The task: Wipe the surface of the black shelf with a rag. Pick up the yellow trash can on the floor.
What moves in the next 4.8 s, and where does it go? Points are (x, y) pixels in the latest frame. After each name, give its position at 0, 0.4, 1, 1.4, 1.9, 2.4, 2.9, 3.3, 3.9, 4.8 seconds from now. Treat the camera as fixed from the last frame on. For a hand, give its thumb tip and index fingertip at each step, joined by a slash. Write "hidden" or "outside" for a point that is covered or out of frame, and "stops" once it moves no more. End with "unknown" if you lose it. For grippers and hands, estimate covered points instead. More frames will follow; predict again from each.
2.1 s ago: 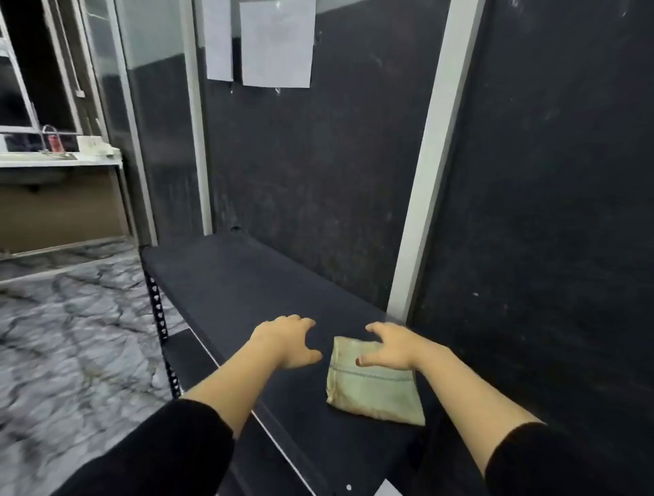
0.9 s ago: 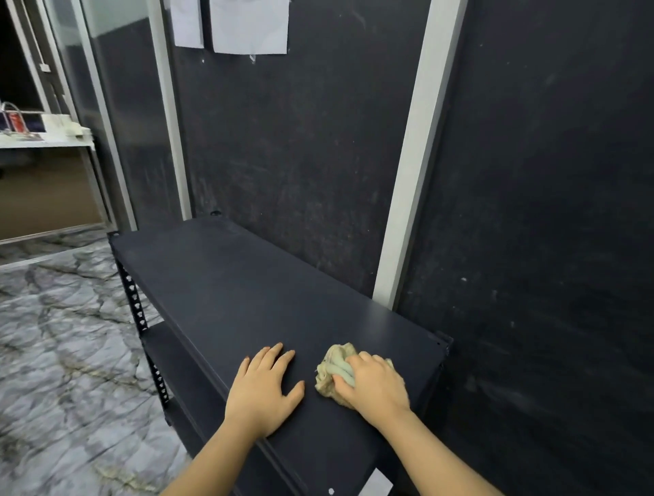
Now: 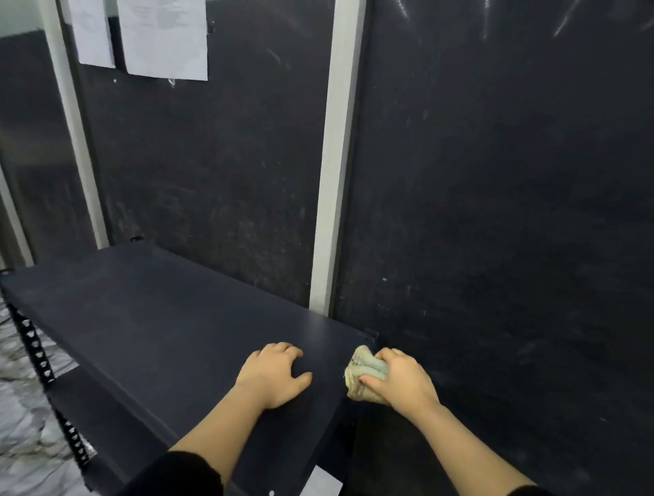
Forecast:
pale green rag: (366, 374) (477, 417) outside outside outside outside outside outside outside outside
left hand: (312, 371)/(302, 347) (398, 394)/(386, 366) (477, 484)/(464, 445) outside outside outside outside outside outside outside
right hand: (361, 371)/(371, 358) (473, 415)/(485, 412) outside outside outside outside outside outside outside outside

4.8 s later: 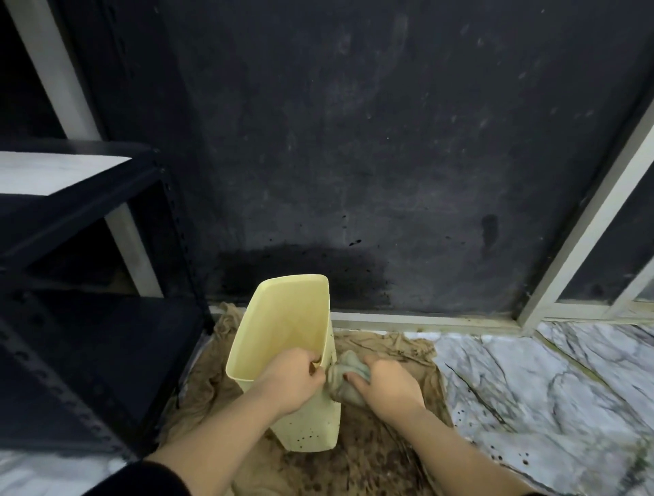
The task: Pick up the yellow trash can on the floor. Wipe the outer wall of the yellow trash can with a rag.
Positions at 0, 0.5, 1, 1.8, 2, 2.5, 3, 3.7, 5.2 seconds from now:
pale green rag: (347, 376) (298, 379) (294, 369) (316, 388) (333, 393) (306, 368) (364, 397) (319, 366) (341, 366)
yellow plastic trash can: (288, 358) (227, 356) (227, 353) (263, 365) (265, 362) (276, 357) (275, 360) (280, 358) (288, 362)
left hand: (321, 361)/(323, 352) (270, 351)/(274, 342) (257, 344)/(259, 368) (249, 355)/(264, 359) (258, 352)/(270, 351) (276, 359)/(281, 354) (273, 362)/(278, 357) (279, 363)/(287, 359) (287, 364)/(294, 364)
right hand: (347, 364)/(360, 361) (297, 372)/(311, 362) (289, 361)/(296, 348) (309, 389)/(315, 374) (329, 399)/(335, 384) (302, 368)/(307, 355) (362, 389)/(366, 388) (319, 362)/(319, 356) (341, 362)/(342, 354)

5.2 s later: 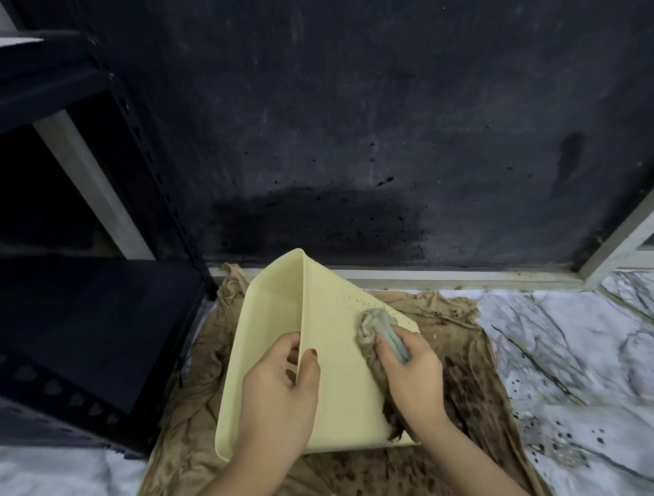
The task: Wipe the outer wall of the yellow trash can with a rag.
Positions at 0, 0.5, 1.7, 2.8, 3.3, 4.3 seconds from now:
pale green rag: (379, 342) (399, 380) (429, 392) (423, 339) (365, 344) (437, 384)
yellow plastic trash can: (317, 358) (315, 358) (313, 373) (326, 370) (330, 372) (320, 378)
left hand: (310, 347)/(321, 347) (304, 345)/(317, 345) (305, 319)/(310, 308) (315, 338)/(331, 331) (327, 337)/(343, 327) (300, 320)/(307, 298)
right hand: (379, 336)/(380, 326) (395, 384)/(405, 370) (423, 391)/(432, 387) (423, 325)/(419, 335) (360, 348)/(362, 333) (437, 379)/(442, 376)

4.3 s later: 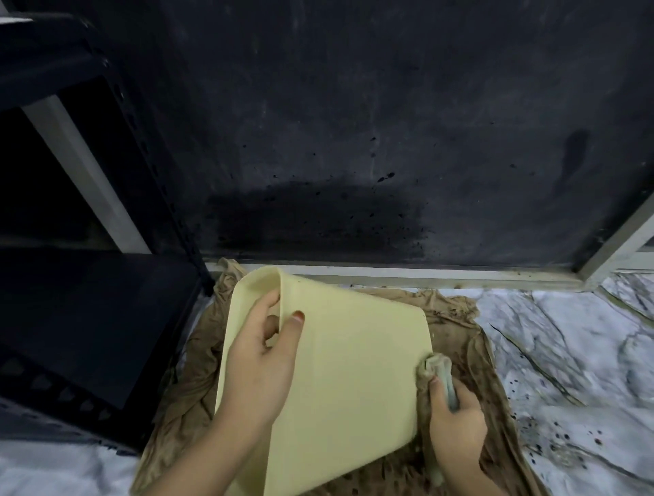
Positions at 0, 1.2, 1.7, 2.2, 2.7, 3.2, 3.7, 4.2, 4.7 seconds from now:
pale green rag: (435, 384) (418, 345) (345, 299) (424, 320) (447, 342) (412, 338) (385, 315) (393, 329) (376, 312)
yellow plastic trash can: (317, 376) (306, 376) (318, 370) (317, 369) (317, 371) (315, 355) (320, 354) (319, 351) (324, 352)
left hand: (297, 316)/(305, 293) (295, 313)/(307, 293) (321, 320)/(339, 327) (323, 319)/(334, 316) (310, 288)/(316, 290) (329, 303)/(346, 312) (343, 313)/(359, 317) (368, 320)/(375, 312) (373, 322)/(375, 320)
right hand: (435, 378)/(440, 375) (420, 331)/(416, 340) (337, 300)/(339, 290) (421, 303)/(423, 311) (448, 332)/(448, 341) (411, 338)/(408, 326) (379, 300)/(375, 308) (383, 315)/(386, 316) (361, 287)/(371, 303)

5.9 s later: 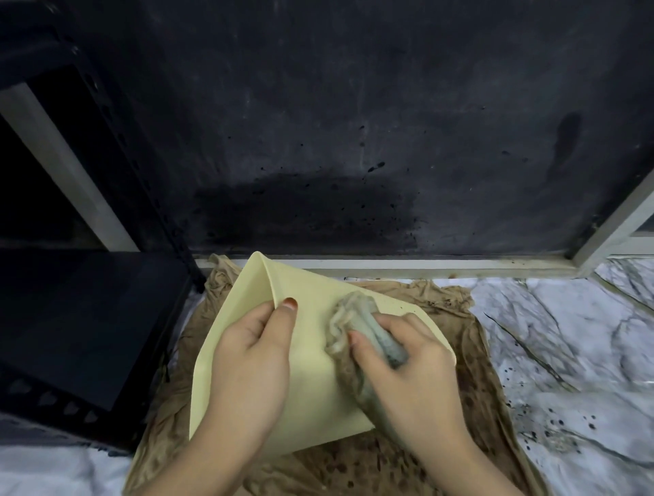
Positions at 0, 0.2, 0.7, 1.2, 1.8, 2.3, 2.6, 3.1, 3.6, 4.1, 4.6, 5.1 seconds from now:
pale green rag: (358, 337) (326, 329) (392, 330) (434, 352) (335, 333) (388, 318) (423, 345) (336, 288) (418, 321) (443, 357) (361, 322) (416, 328)
left hand: (292, 298)/(309, 345) (292, 302)/(319, 331) (285, 299)/(291, 348) (267, 307)/(288, 318) (274, 299)/(303, 311) (274, 300)/(301, 316) (279, 301)/(310, 310) (304, 306)/(326, 330) (289, 302)/(315, 312) (285, 290)/(307, 280) (303, 296)/(321, 293) (298, 301)/(318, 301)
right hand: (352, 337)/(356, 317) (315, 333)/(320, 312) (387, 320)/(391, 311) (431, 339)/(434, 346) (327, 336)/(329, 315) (385, 303)/(391, 293) (420, 333)/(424, 337) (330, 278)/(330, 279) (416, 308)/(421, 325) (440, 345)/(443, 345) (356, 321)/(359, 299) (412, 306)/(410, 318)

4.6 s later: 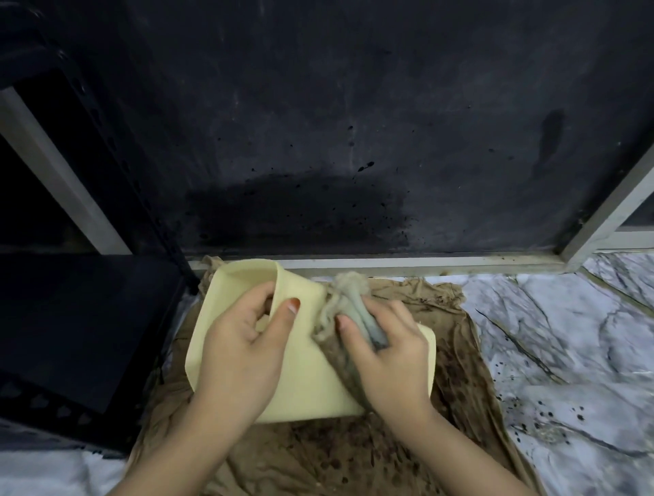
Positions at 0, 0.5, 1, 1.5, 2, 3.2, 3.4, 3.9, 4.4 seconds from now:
pale green rag: (349, 319) (406, 324) (445, 367) (379, 364) (358, 339) (359, 328) (379, 343) (402, 380) (381, 372)
yellow plastic trash can: (304, 344) (304, 346) (313, 352) (302, 360) (293, 344) (295, 340) (297, 342) (300, 350) (314, 335)
left hand: (291, 294)/(309, 290) (286, 299)/(306, 299) (297, 307)/(299, 280) (288, 299)/(303, 315) (297, 313)/(306, 300) (330, 337)/(331, 317) (327, 350)/(328, 329) (301, 333)/(310, 316) (289, 329)/(307, 320)
right hand: (343, 318)/(348, 297) (401, 302)/(399, 314) (439, 347)/(438, 350) (379, 362)/(377, 347) (353, 322)/(350, 318) (358, 316)/(354, 316) (378, 331)/(375, 335) (401, 374)/(401, 371) (374, 371)/(379, 362)

